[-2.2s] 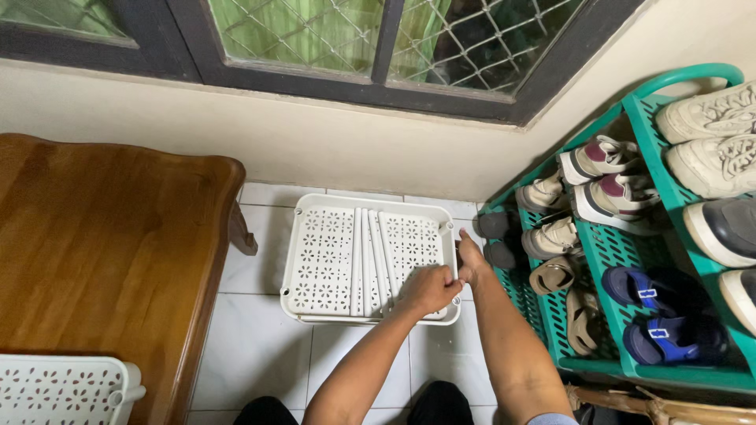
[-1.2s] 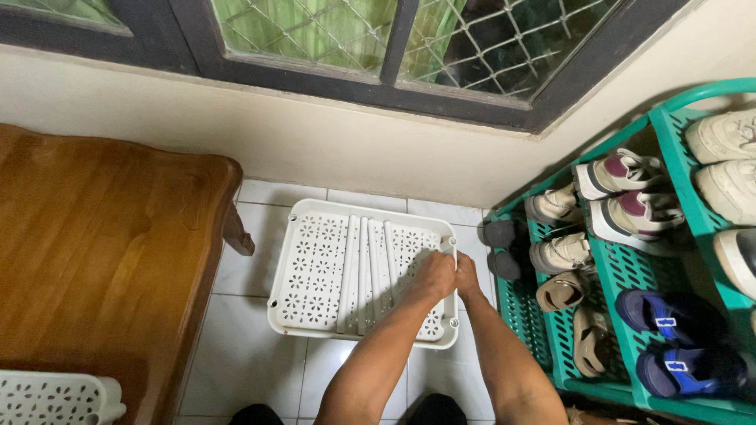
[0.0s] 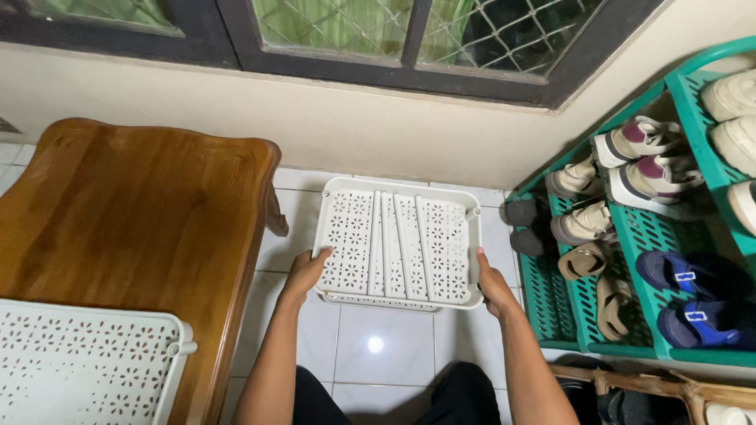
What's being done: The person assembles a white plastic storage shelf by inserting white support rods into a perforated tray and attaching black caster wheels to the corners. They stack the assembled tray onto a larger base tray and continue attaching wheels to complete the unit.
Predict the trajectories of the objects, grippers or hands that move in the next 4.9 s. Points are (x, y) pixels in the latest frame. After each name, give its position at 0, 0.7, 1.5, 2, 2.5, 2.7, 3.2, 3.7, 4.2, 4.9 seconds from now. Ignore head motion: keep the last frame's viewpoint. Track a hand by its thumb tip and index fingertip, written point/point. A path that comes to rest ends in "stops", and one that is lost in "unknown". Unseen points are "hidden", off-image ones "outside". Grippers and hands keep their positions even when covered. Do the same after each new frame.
white perforated tray holding rods: (398, 243) (405, 239) (403, 240) (401, 239) (399, 243) (401, 241) (400, 239) (401, 236) (408, 229) (368, 171)
left hand: (330, 249)/(330, 254) (329, 257)/(326, 260) (325, 253)/(322, 261) (324, 256)/(324, 266) (324, 258)/(325, 268) (323, 259)/(325, 269) (323, 258)/(325, 267) (324, 258)/(324, 267) (328, 249)/(329, 256) (295, 264)/(277, 250)
right hand: (481, 251)/(467, 270) (477, 262)/(478, 273) (487, 255)/(472, 274) (493, 271)/(475, 274) (473, 307)/(472, 293) (471, 304)/(470, 293) (473, 303)/(473, 286) (483, 271)/(473, 269) (493, 271)/(482, 267) (461, 245)/(451, 240)

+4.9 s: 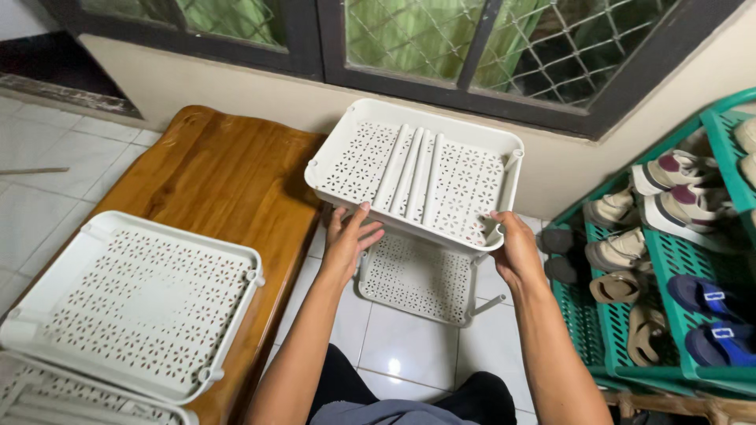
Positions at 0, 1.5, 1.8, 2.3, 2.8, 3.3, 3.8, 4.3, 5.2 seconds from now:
white perforated tray holding rods: (416, 175) (154, 305) (152, 314) (150, 315) (102, 337) stops
white support rod: hidden hidden hidden hidden hidden (367, 263) (373, 264) (378, 257) (354, 237)
left hand: (365, 208)/(347, 206) outside outside/(2, 418) outside (292, 276)/(280, 256) (377, 268)/(365, 247) (377, 260)/(373, 256) (385, 253)/(378, 251) (341, 204)/(339, 198)
right hand: (496, 212)/(488, 211) (159, 391)/(200, 366) (152, 405)/(199, 384) (189, 361)/(213, 356) (370, 275)/(371, 273) (501, 294)/(527, 284) (503, 294)/(506, 290) (508, 293)/(512, 288) (501, 300)/(504, 293)

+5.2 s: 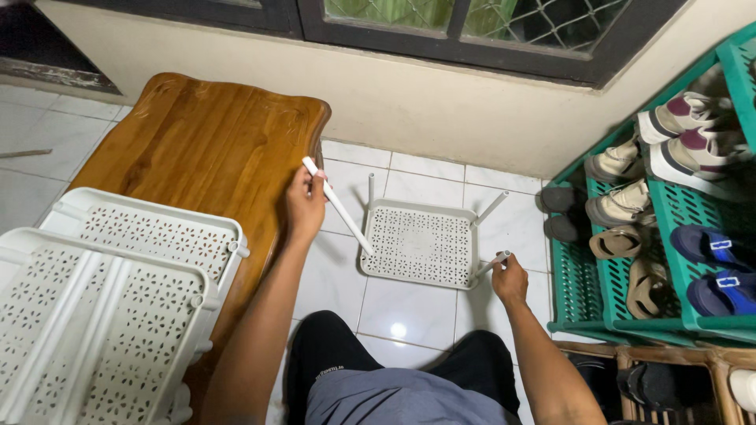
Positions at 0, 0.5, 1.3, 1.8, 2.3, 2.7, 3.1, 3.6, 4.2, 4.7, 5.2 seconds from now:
white support rod: (338, 207) (368, 233) (402, 238) (406, 241) (420, 240) (432, 247) (401, 237) (388, 231) (394, 227) stops
white support rod: (489, 266) (460, 237) (472, 245) (476, 247) (469, 244) (446, 247) (411, 236) (397, 232) (402, 227) stops
left hand: (321, 173)/(319, 166) (380, 200)/(384, 190) (412, 204)/(424, 204) (418, 216)/(432, 214) (430, 214)/(446, 215) (447, 222)/(452, 224) (408, 212)/(418, 208) (396, 205)/(404, 203) stops
right hand: (497, 262)/(500, 255) (482, 227)/(488, 230) (482, 213)/(471, 205) (483, 227)/(476, 215) (476, 226)/(484, 229) (447, 231)/(462, 234) (498, 213)/(510, 206) (503, 193)/(504, 188) (504, 193)/(510, 192) (504, 199)/(507, 197) (501, 187)/(509, 188)

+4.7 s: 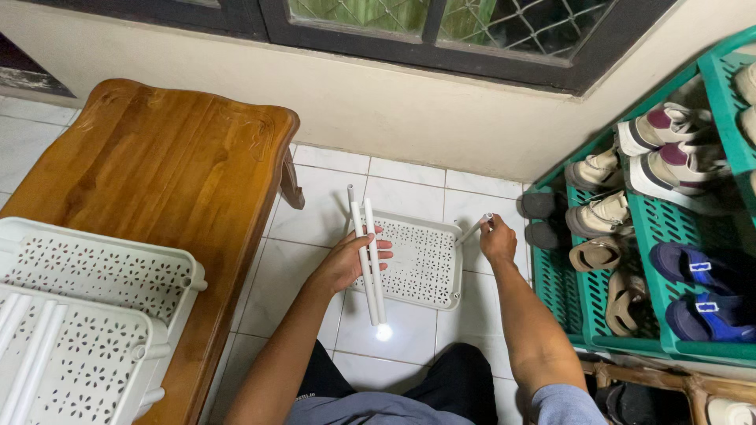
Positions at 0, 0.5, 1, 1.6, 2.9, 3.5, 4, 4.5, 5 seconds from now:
white perforated base tray with casters: (404, 259) (410, 265) (393, 256) (395, 249) (387, 247) (387, 247) (388, 251) (390, 249) (400, 253)
white support rod: (365, 263) (367, 267) (375, 260) (381, 236) (408, 220) (447, 211) (453, 239) (443, 236) (438, 239)
white support rod: (376, 261) (377, 265) (384, 257) (390, 234) (418, 218) (433, 226) (442, 242) (433, 241) (429, 246)
white support rod: (475, 229) (478, 232) (466, 228) (464, 220) (421, 209) (435, 216) (442, 232) (433, 232) (429, 237)
left hand: (370, 235)/(380, 231) (371, 236)/(382, 232) (380, 232)/(390, 229) (386, 211)/(395, 208) (417, 193)/(429, 193) (369, 183)/(360, 178) (352, 198)/(350, 193) (354, 199)/(347, 197) (359, 201)/(353, 200)
right hand: (485, 222)/(488, 220) (482, 212)/(490, 213) (473, 219)/(477, 216) (460, 226)/(466, 222) (426, 216)/(414, 213) (421, 235)/(424, 236) (430, 249)/(434, 251) (422, 247)/(425, 249) (421, 248)/(424, 251)

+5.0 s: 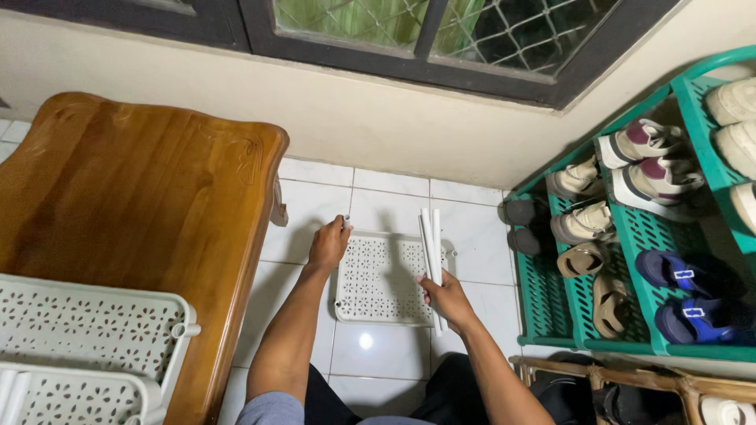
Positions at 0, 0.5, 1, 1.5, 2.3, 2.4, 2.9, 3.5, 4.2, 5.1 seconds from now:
white support rod: (437, 267) (407, 302) (397, 292) (396, 294) (381, 239) (379, 236) (365, 241) (307, 292) (225, 324) outside
white support rod: (429, 274) (404, 305) (394, 295) (393, 298) (392, 238) (389, 237) (373, 243) (321, 288) (247, 312) outside
white support rod: (433, 269) (410, 301) (402, 291) (400, 294) (401, 240) (398, 237) (385, 242) (334, 276) (263, 287) (37, 396)
white support rod: (345, 226) (342, 230) (344, 232) (353, 229) (372, 245) (371, 245) (361, 257) (302, 311) (228, 349) outside
left hand: (352, 226)/(345, 224) (348, 232)/(340, 232) (349, 235)/(343, 234) (354, 224)/(347, 227) (363, 210)/(371, 215) (364, 212)/(371, 215) (376, 217)/(380, 219) (328, 263)/(333, 251) (245, 280)/(256, 262) outside
right hand: (420, 276)/(423, 279) (406, 311)/(413, 298) (404, 307)/(406, 298) (410, 308)/(408, 299) (389, 250)/(382, 253) (386, 250)/(378, 250) (364, 266)/(358, 256) (309, 323)/(302, 333) (311, 365)/(291, 362) outside

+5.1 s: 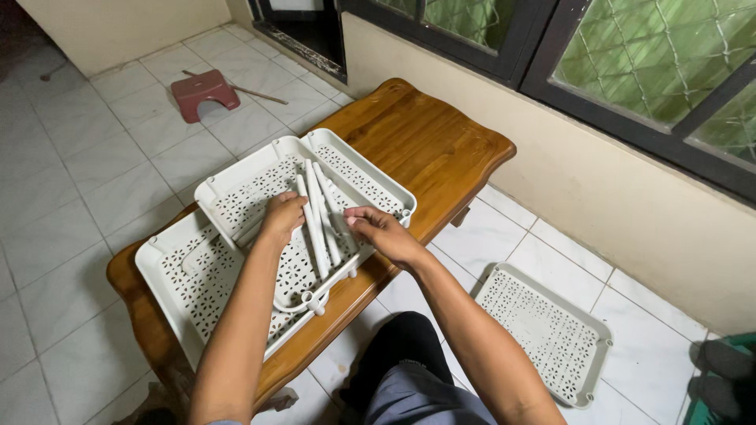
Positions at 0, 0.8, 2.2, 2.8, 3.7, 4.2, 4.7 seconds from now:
white perforated base tray with casters: (540, 334) (540, 334) (526, 330) (561, 318) (694, 295) (698, 288) (699, 284)
white support rod: (312, 227) (330, 222) stops
left hand: (305, 199)/(300, 195) (528, 228)/(529, 215) (489, 314)/(481, 311) (529, 281)/(525, 273) (573, 268)/(585, 251) (596, 278)/(591, 265) (593, 280)/(597, 266)
right hand: (352, 221)/(344, 216) (577, 242)/(569, 231) (606, 367)/(622, 358) (612, 364)/(624, 386) (739, 345)/(730, 338) outside/(745, 334) outside

